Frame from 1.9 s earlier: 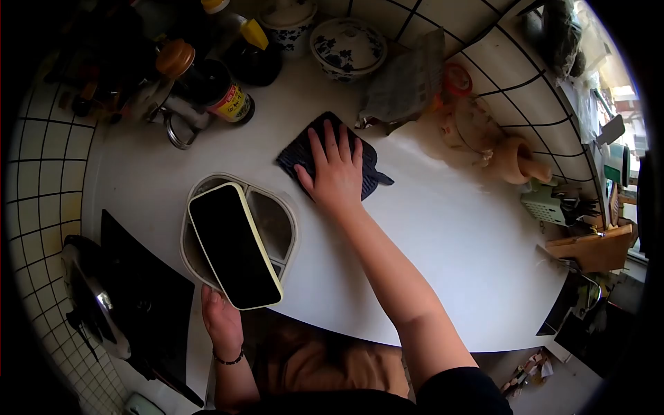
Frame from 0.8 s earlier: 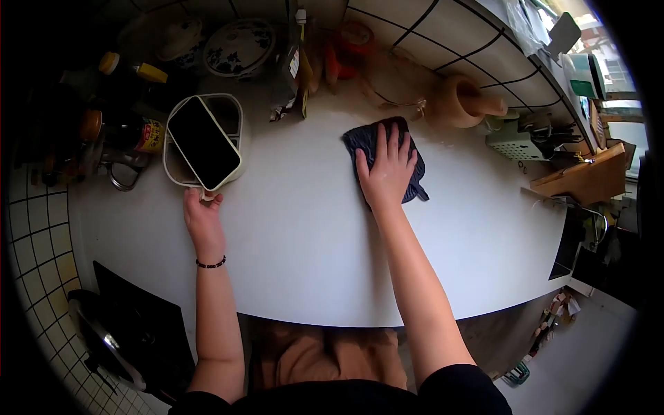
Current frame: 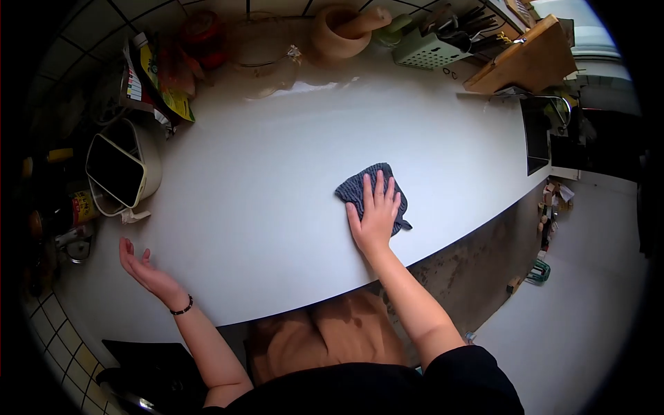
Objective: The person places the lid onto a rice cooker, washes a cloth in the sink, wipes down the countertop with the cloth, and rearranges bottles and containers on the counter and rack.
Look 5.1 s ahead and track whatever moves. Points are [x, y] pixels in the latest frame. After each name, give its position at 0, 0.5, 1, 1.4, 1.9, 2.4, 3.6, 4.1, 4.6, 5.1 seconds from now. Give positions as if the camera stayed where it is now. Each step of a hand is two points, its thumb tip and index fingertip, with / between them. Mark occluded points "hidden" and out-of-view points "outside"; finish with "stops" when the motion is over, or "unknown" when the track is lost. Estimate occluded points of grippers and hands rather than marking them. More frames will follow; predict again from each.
dark blue striped cloth: [373, 197] [286, 238] [459, 194] [453, 211] [419, 210] [493, 198] [418, 230] [341, 284] [227, 303] [186, 337]
left hand: [133, 250]/[129, 234] [293, 226]/[268, 206] [479, 201]/[473, 179] [470, 216]/[465, 195] [422, 202]/[407, 182] [500, 217]/[504, 204] [393, 243]/[384, 228] [328, 340]/[314, 333] outside/[275, 410] outside/[226, 413]
right hand: [350, 205]/[366, 177] [256, 256]/[247, 230] [443, 208]/[455, 188] unknown

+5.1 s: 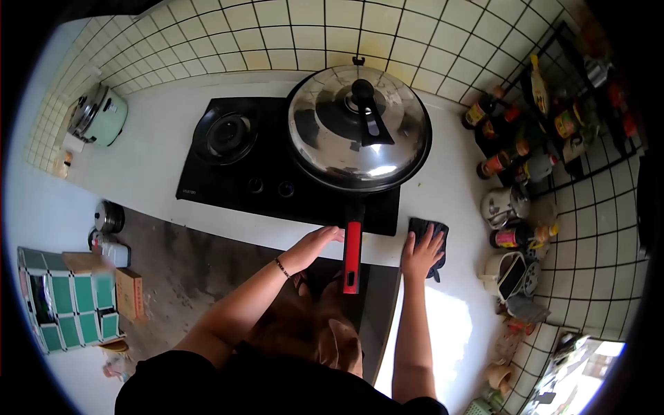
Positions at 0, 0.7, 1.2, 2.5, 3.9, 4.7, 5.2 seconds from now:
dark blue striped cloth: [427, 245] [419, 248] [419, 248] [419, 248] [456, 182] [422, 133] [424, 171]
red-handled wok with steel lid: [358, 130] [341, 126] [237, 100] [209, 118] stops
left hand: [335, 229]/[346, 237] [351, 227]/[346, 236] [239, 196]/[238, 202] [194, 190]/[195, 196] [422, 157]/[422, 165] [403, 118]/[405, 126] [413, 139]/[415, 147]
right hand: [411, 234]/[430, 225] [316, 252]/[320, 249] [215, 230]/[218, 227] [173, 215]/[186, 211] [444, 170]/[459, 160] [410, 127]/[408, 120] [412, 174]/[410, 162]

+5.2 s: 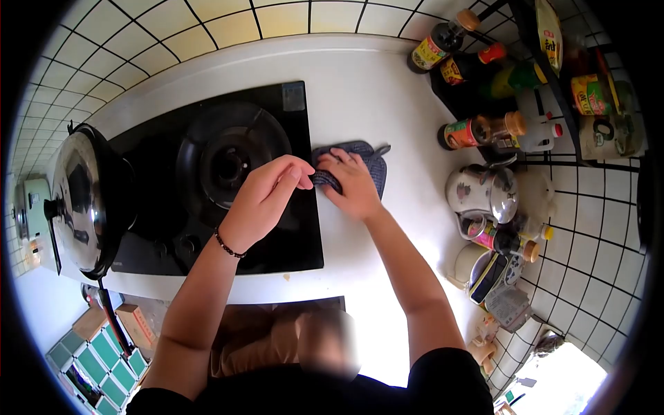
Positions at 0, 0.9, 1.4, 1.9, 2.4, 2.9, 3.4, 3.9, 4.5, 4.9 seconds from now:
dark blue striped cloth: [351, 169] [307, 320] [214, 333] [181, 369] [168, 387] [188, 373] [310, 373] [385, 205] [415, 168] [409, 145]
left hand: [299, 169]/[310, 174] [207, 336]/[220, 337] [192, 350]/[206, 350] [197, 357]/[209, 353] [188, 343]/[194, 330] [181, 346]/[184, 332] [207, 337]/[217, 324] [286, 222]/[304, 207] [361, 122]/[372, 117] [373, 147]/[378, 134]
right hand: [329, 186]/[323, 167] [311, 286]/[321, 274] [215, 300]/[213, 289] [220, 331]/[204, 320] [198, 353]/[187, 342] [224, 342]/[215, 326] [348, 339]/[360, 324] [351, 181]/[384, 165] [367, 169]/[388, 146] [356, 141]/[377, 122]

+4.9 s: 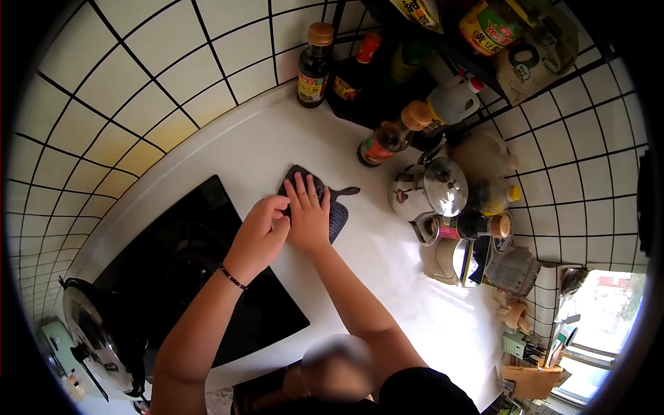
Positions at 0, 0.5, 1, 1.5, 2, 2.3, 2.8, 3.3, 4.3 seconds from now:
dark blue striped cloth: [314, 202] [307, 213] [301, 203] stops
sauce bottle with orange-red label: [389, 138] [387, 140] [387, 122] [390, 81] [394, 76] stops
dark sauce bottle with pink and yellow label: [467, 226] [467, 226] [467, 226] [467, 226] [467, 226] [466, 225] [454, 255] [410, 135] [415, 96]
left hand: [285, 219]/[286, 203] [314, 245]/[290, 194] [307, 235]/[285, 178] [306, 234]/[286, 177] [301, 235]/[287, 176] [304, 234]/[286, 177] [306, 233]/[284, 178] [307, 236]/[286, 177] [308, 230]/[288, 176]
right hand: [281, 209]/[290, 183] [417, 130]/[443, 118] [400, 102]/[422, 99] [391, 56]/[413, 58] [419, 133]/[442, 114] [486, 225]/[518, 220] [483, 247]/[506, 234] [437, 113]/[462, 105] [316, 68]/[353, 36]

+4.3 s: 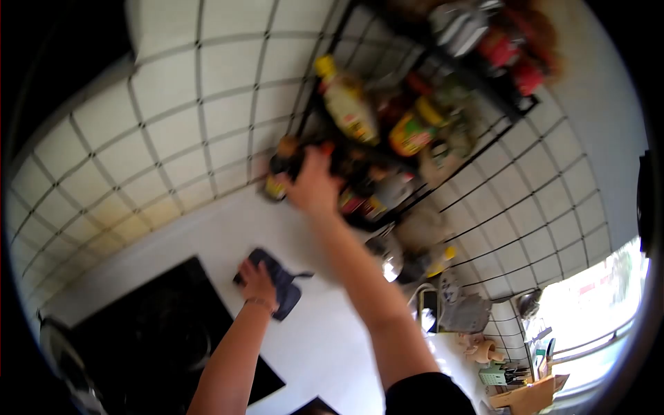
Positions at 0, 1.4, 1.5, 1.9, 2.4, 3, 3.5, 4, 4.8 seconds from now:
dark sauce bottle with yellow label: [280, 171] outside outside [449, 347] [463, 163] [450, 143] [447, 140] [444, 153] [459, 238]
left hand: [277, 306]/[257, 261] outside outside outside/[445, 380] [396, 389]/[398, 354] [384, 399]/[395, 375] [383, 391]/[396, 374] [388, 394]/[395, 385] [371, 251]/[360, 229]
right hand: [284, 176]/[312, 149] outside outside [479, 382]/[479, 334] [487, 162]/[488, 160] [466, 123]/[472, 141] [463, 118]/[476, 128] [456, 131]/[471, 142] [475, 247]/[485, 222]

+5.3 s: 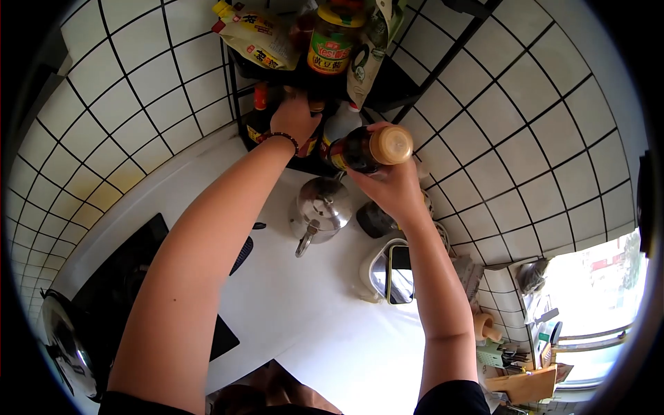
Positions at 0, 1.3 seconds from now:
dark sauce bottle with pink and yellow label: [308, 130] [292, 133]
dark sauce bottle with yellow label: [363, 149] [330, 145]
left hand: [320, 117]/[305, 93] [297, 125]/[287, 102]
right hand: [352, 172]/[369, 125] [320, 98]/[325, 100]

